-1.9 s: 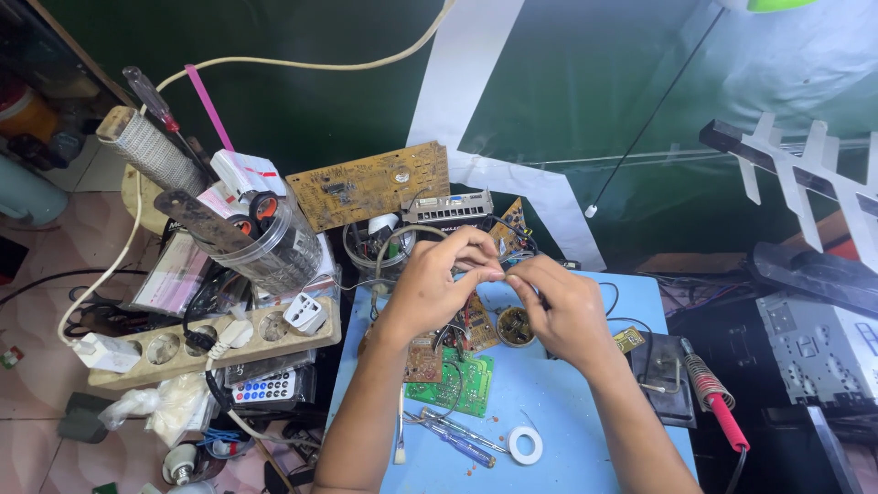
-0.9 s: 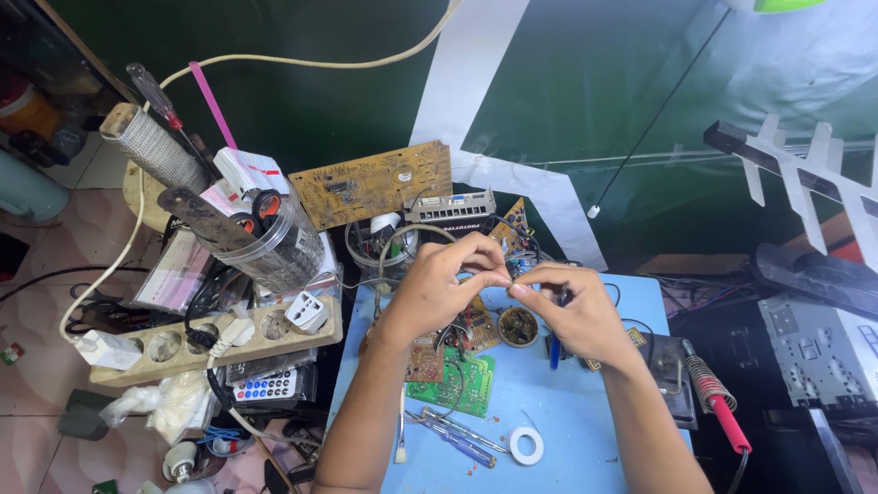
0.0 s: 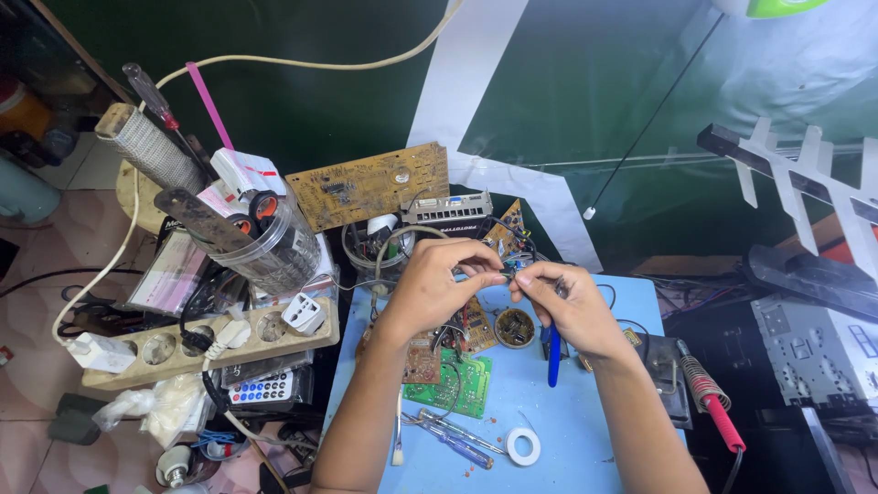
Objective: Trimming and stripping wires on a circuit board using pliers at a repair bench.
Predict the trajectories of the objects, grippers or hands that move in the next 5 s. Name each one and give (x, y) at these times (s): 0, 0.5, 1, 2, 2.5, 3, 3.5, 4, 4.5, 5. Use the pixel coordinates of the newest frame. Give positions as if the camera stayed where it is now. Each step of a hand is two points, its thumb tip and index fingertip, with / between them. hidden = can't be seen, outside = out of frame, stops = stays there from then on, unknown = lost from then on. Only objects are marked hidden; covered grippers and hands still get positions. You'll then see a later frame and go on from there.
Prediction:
blue-handled cutting pliers: (554, 338) (553, 335) (551, 333) (558, 302) (547, 343) (553, 343) (560, 340) (562, 343) (589, 277) (553, 347)
left hand: (499, 279)/(504, 269) (501, 284)/(505, 279) (496, 280)/(502, 276) (497, 278)/(503, 288) (499, 283)/(503, 289) (497, 281)/(501, 289) (500, 291)/(503, 298) (499, 291)/(503, 297) (492, 276)/(501, 290) (497, 272)/(511, 270)
right hand: (521, 274)/(509, 293) (517, 283)/(511, 294) (516, 282)/(509, 289) (516, 276)/(512, 284) (513, 281)/(506, 292) (521, 280)/(512, 309) (519, 289)/(517, 315) (517, 295)/(512, 313) (516, 280)/(511, 285) (516, 309)/(510, 296)

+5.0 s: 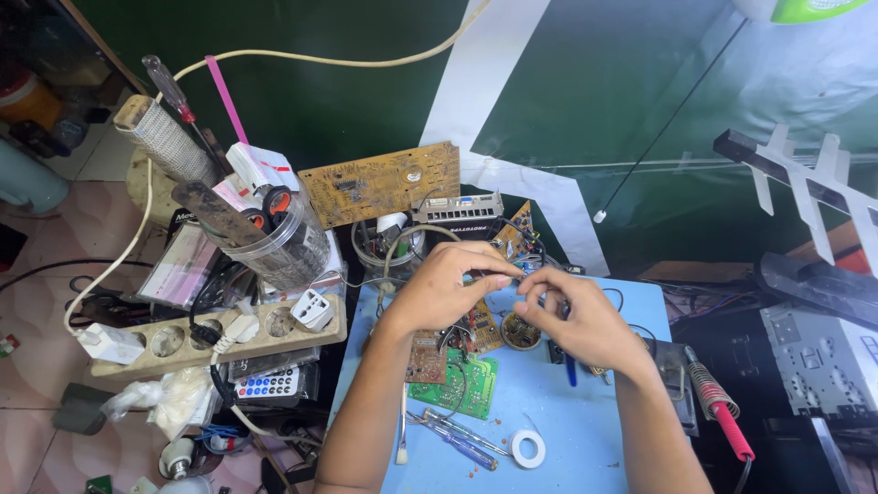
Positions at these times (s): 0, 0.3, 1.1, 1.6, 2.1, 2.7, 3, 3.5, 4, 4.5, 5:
blue-handled cutting pliers: (562, 349) (531, 350) (503, 376) (510, 356) (538, 273) (560, 268) (544, 286) (530, 306) stops
left hand: (509, 273)/(523, 271) (509, 267)/(522, 264) (512, 279)/(516, 271) (501, 259)/(511, 255) (511, 288)/(516, 286) (511, 269)/(524, 265) (492, 277)/(501, 249) (496, 283)/(501, 274) (499, 289)/(503, 282) (498, 284)/(505, 276) (497, 276)/(505, 280)
right hand: (526, 310)/(520, 296) (512, 352)/(503, 328) (498, 369)/(484, 352) (509, 353)/(491, 320) (533, 265)/(552, 229) (532, 266)/(544, 269) (533, 302)/(524, 277) (519, 317)/(511, 326) stops

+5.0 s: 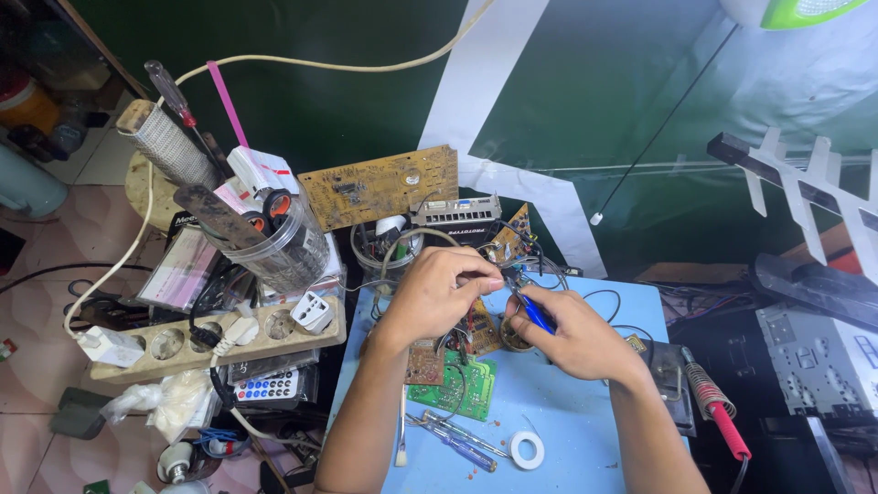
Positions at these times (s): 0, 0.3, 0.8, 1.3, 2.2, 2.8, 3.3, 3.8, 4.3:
blue-handled cutting pliers: (532, 310) (533, 308) (561, 270) (546, 292) (539, 320) stops
left hand: (495, 278)/(504, 282) (495, 280)/(507, 286) (504, 309)/(515, 320) (501, 288)/(509, 290) (507, 296)/(512, 292) (506, 285)/(514, 292) stops
right hand: (511, 320)/(510, 326) (514, 322)/(513, 325) (525, 291)/(524, 296) (519, 280)/(518, 270) (511, 327)/(512, 338) (516, 321)/(521, 336) (511, 323)/(517, 344) stops

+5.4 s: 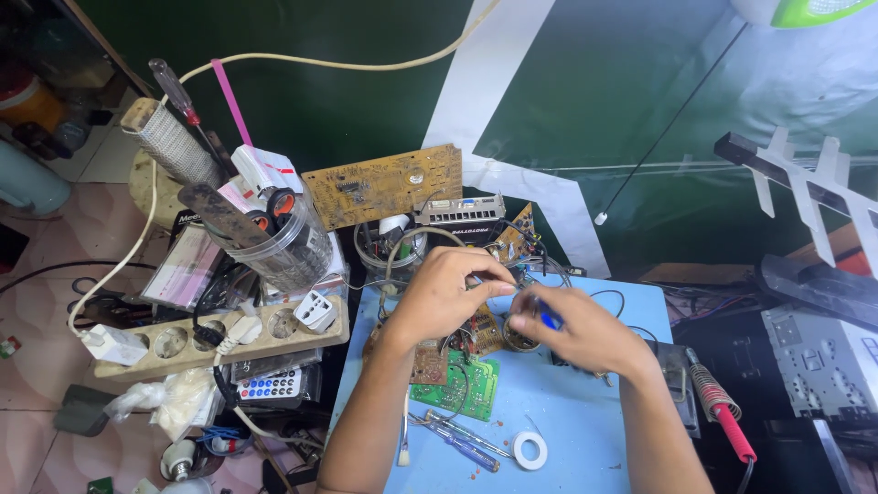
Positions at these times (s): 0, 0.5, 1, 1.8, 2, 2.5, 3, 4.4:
right hand: (509, 318)/(508, 314) (511, 318)/(523, 339) (535, 317)/(531, 299) (516, 319)/(523, 326) (515, 311)/(530, 332) (523, 313)/(524, 317) (512, 321)/(518, 324) (513, 320)/(523, 335)

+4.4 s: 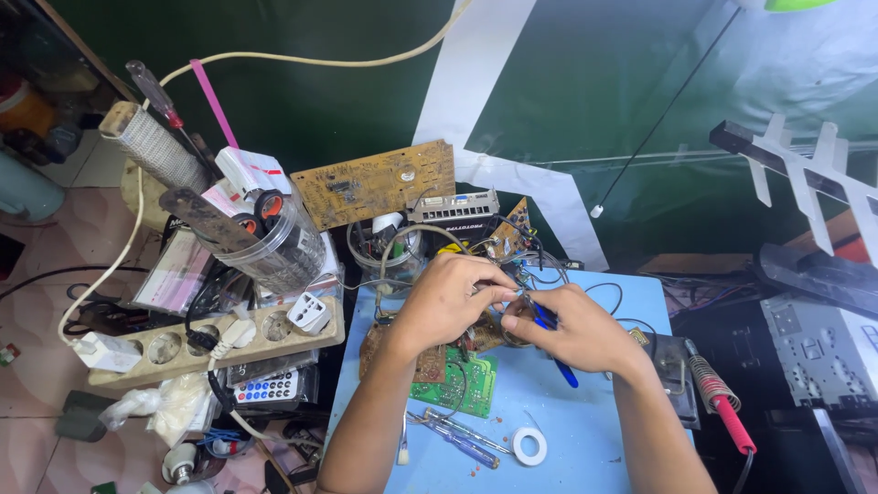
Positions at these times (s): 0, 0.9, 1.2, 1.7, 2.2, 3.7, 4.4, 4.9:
blue-handled cutting pliers: (543, 317) (546, 295) (558, 295) (508, 369) (513, 345) (573, 305) (579, 307) (572, 317)
grey multi-wire cable: (425, 228) (427, 229) (423, 233) (445, 235) (447, 229) (473, 250) (518, 295) (515, 305)
brown circuit board: (429, 364) (429, 364) (429, 364) (429, 364) (401, 360) (427, 366) stops
left hand: (509, 290)/(517, 293) (487, 301)/(496, 282) (472, 271)/(478, 252) (547, 306)/(555, 305) (437, 267)/(433, 248) (443, 255)/(448, 248) (507, 292)/(523, 290) (516, 309)/(522, 308)
right hand: (508, 318)/(519, 333) (521, 295)/(533, 296) (524, 281)/(522, 279) (483, 330)/(479, 324) (481, 318)/(468, 319) (536, 288)/(532, 277) (533, 311)/(533, 290) (520, 315)/(526, 287)

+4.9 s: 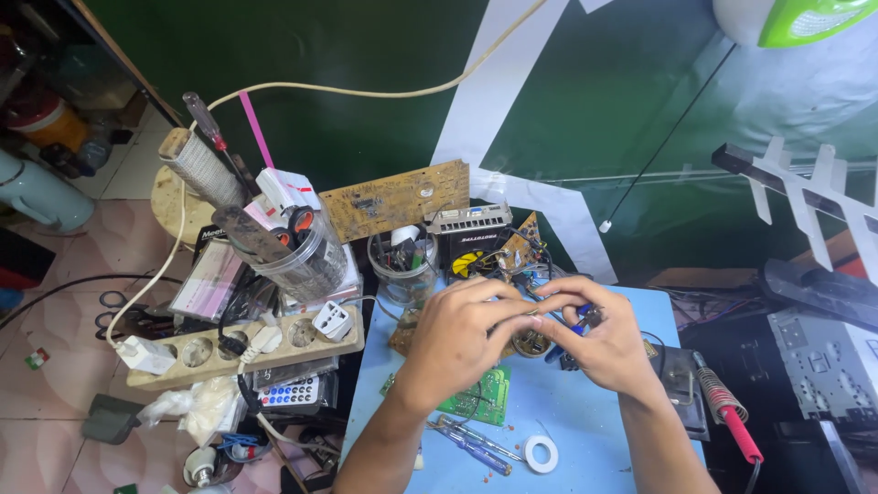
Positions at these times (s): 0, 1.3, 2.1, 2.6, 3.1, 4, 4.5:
blue-handled cutting pliers: (582, 324) (553, 319) (545, 334) (548, 333) stops
grey multi-wire cable: (528, 312) (496, 293) (502, 301) stops
left hand: (531, 314)/(536, 314) (519, 296)/(520, 274) (526, 305)/(513, 280) (529, 309)/(511, 292) (524, 308)/(506, 280) (529, 311)/(506, 279) (534, 313)/(513, 276)
right hand: (532, 321)/(538, 295) (521, 309)/(527, 331) (512, 331)/(526, 362) (512, 318)/(528, 363) (508, 320)/(530, 361) (509, 328)/(536, 363) (518, 324)/(539, 358)

